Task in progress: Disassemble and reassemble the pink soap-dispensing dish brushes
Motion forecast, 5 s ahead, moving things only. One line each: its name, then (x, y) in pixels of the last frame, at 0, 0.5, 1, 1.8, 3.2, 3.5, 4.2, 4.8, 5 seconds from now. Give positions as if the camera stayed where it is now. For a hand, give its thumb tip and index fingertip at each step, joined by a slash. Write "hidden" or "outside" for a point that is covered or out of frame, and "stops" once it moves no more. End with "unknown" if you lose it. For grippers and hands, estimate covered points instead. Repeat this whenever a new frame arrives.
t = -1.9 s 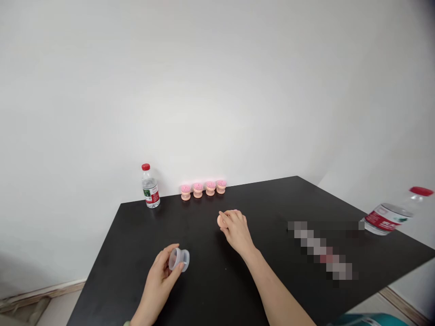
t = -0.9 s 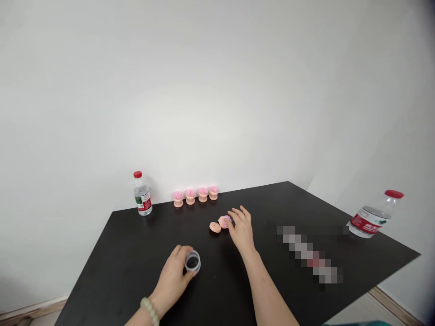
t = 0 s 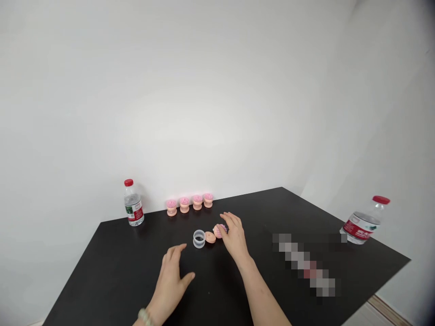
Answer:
clear plastic brush reservoir: (208, 203) (207, 202) (202, 203) (162, 281) (155, 291) (146, 283) (144, 271) (144, 276) (149, 278)
peach brush cap: (208, 205) (206, 204) (201, 205) (156, 288) (148, 294) (135, 298) (138, 282) (154, 277) (158, 276)
pink bristle brush head: (208, 197) (206, 196) (205, 197) (169, 271) (161, 288) (172, 262) (165, 251) (152, 257) (152, 257)
right hand: (221, 223)/(218, 215) (204, 197)/(206, 193) (201, 201)/(204, 193) (168, 286)/(167, 268) (166, 309)/(164, 283) (177, 273)/(178, 255) (172, 258)/(168, 237) (158, 285)/(160, 262) (153, 292)/(155, 265)

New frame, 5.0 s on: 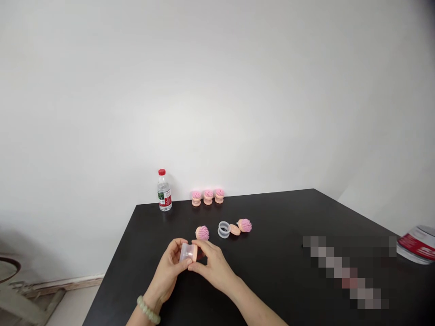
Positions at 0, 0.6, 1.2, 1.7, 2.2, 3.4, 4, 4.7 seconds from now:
clear plastic brush reservoir: (186, 253) (186, 254) (175, 244) (162, 240) (171, 241) (176, 237) stops
peach brush cap: (194, 253) (194, 255) (204, 242) (182, 240) (183, 240) (189, 237) stops
clear plastic brush reservoir: (219, 198) (219, 198) (219, 198) (219, 198) (219, 198) (219, 198) (219, 197) (189, 263)
pink bristle brush head: (219, 193) (219, 193) (219, 193) (219, 193) (219, 193) (219, 193) (221, 192) (199, 254)
left hand: (193, 257)/(189, 244) (192, 248)/(192, 254) (179, 240)/(176, 241) (166, 243)/(161, 233) (170, 246)/(171, 232) (183, 258)/(192, 241) (185, 256)/(194, 243) (194, 262)/(192, 255)
right hand: (188, 266)/(188, 244) (189, 275)/(190, 239) (202, 250)/(200, 233) (180, 252)/(178, 230) (180, 252)/(181, 234) (223, 201)/(224, 193) (218, 191)/(220, 187) (194, 265)/(196, 243)

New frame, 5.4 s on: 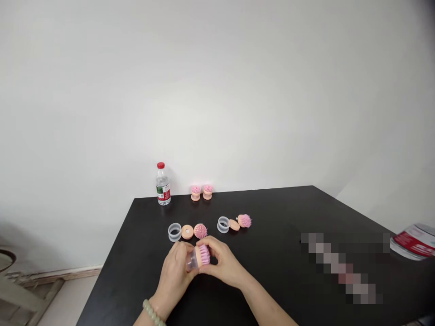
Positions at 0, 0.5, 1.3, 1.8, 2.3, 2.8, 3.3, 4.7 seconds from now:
clear plastic brush reservoir: (192, 259) (192, 259) (193, 295) (194, 276) (198, 270) (202, 268) (208, 271) (207, 278)
peach brush cap: hidden hidden (183, 302) (194, 279) (198, 274) (213, 273) (218, 275) (217, 285)
pink bristle brush head: (203, 255) (203, 256) (208, 286) (256, 250) (268, 258) (267, 254) stops
left hand: (198, 265)/(194, 255) (197, 265)/(194, 256) (197, 309)/(201, 288) (195, 307)/(202, 270) (206, 294)/(203, 265) (209, 287)/(205, 261) (215, 289)/(210, 264) (215, 271)/(203, 278)
right hand: (199, 270)/(196, 246) (198, 277)/(196, 245) (204, 298)/(200, 292) (254, 258)/(248, 244) (263, 266)/(261, 239) (204, 286)/(207, 264) (213, 290)/(213, 262) (217, 295)/(213, 273)

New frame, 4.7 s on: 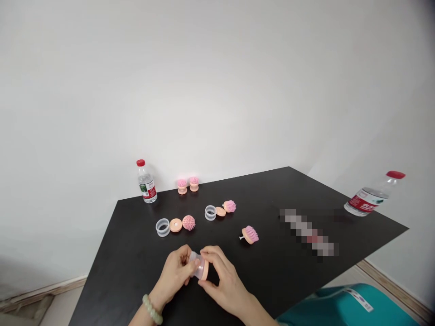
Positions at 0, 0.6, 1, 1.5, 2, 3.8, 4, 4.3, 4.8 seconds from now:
clear plastic brush reservoir: (196, 265) (195, 258) (194, 255) (210, 254) (221, 237) stops
peach brush cap: (205, 270) (229, 255) (231, 239) stops
clear plastic brush reservoir: (194, 187) (194, 187) (194, 187) (194, 187) (194, 187) (193, 184) (188, 198) (175, 259) (177, 262)
peach brush cap: (194, 189) (194, 189) (194, 189) (194, 189) (194, 189) (193, 187) (186, 202) (172, 264) hidden
pink bristle brush head: (194, 181) (194, 181) (194, 181) (194, 181) (194, 181) (194, 179) (191, 191) (183, 248) (185, 251)
left hand: (202, 258)/(191, 266) (197, 255)/(188, 260) (197, 255)/(192, 255) (206, 261)/(212, 241) (220, 243)/(222, 230) unknown
right hand: (206, 278)/(200, 260) (233, 259)/(230, 258) (239, 245)/(230, 237) (243, 251)/(235, 245) (245, 249)/(238, 248) (190, 180)/(193, 174) (189, 199)/(189, 184) (182, 261)/(177, 236) (185, 266)/(180, 242)

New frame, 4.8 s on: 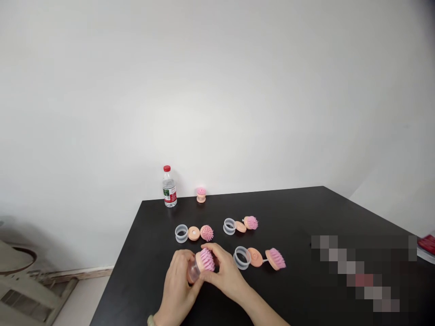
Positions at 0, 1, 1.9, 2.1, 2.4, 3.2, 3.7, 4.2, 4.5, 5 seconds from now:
clear plastic brush reservoir: (194, 270) (193, 268) (197, 287) (191, 277) (181, 254) (196, 264) (193, 267) (194, 263) (194, 264) (191, 262)
peach brush cap: hidden hidden (188, 292) (183, 287) (180, 267) (204, 268) (201, 271) (202, 264) (202, 267) (202, 268)
pink bristle brush head: (205, 261) (204, 262) (212, 281) (220, 263) (214, 268) (213, 272) stops
left hand: (200, 269)/(197, 264) (197, 269)/(195, 268) (201, 288)/(198, 276) (189, 271)/(195, 266) (180, 263)/(183, 242) (201, 273)/(198, 254) (199, 261)/(194, 263) (201, 265)/(193, 257) (201, 265)/(194, 259) (190, 251)/(190, 260)
right hand: (203, 276)/(200, 250) (204, 281)/(201, 243) (206, 300)/(201, 272) (214, 282)/(208, 256) (218, 281)/(209, 267) (197, 284)/(199, 258) (195, 287)/(196, 257) (198, 287)/(197, 252) (196, 289)/(197, 254) (203, 272)/(197, 257)

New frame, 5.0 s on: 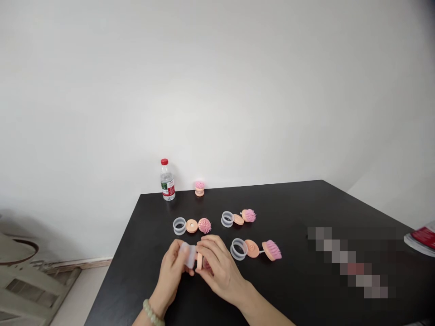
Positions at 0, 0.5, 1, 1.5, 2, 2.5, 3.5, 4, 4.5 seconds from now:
clear plastic brush reservoir: (188, 254) (173, 247) (181, 262) (182, 264) (179, 264) (179, 264) (179, 264) hidden hidden
peach brush cap: (199, 260) (190, 274) (196, 266) (197, 268) (197, 268) (197, 268) (197, 268) hidden hidden
pink soap-dispensing dish brush: (199, 188) (199, 188) (199, 188) (199, 188) (199, 188) (197, 190) (193, 252) (192, 260) (194, 259)
left hand: (187, 243)/(187, 252) (178, 252)/(179, 234) (176, 272)/(186, 251) (181, 283)/(192, 247) (182, 248)/(180, 240) (182, 249)/(180, 240) (194, 260)/(188, 248) (201, 276)/(190, 258) (199, 269)/(189, 258)
right hand: (200, 263)/(194, 250) (194, 278)/(186, 268) (196, 280)/(190, 253) (204, 261)/(199, 242) (199, 200)/(198, 186) (193, 187)/(195, 183) (194, 265)/(193, 239) (190, 286)/(191, 242) (189, 278)/(193, 237)

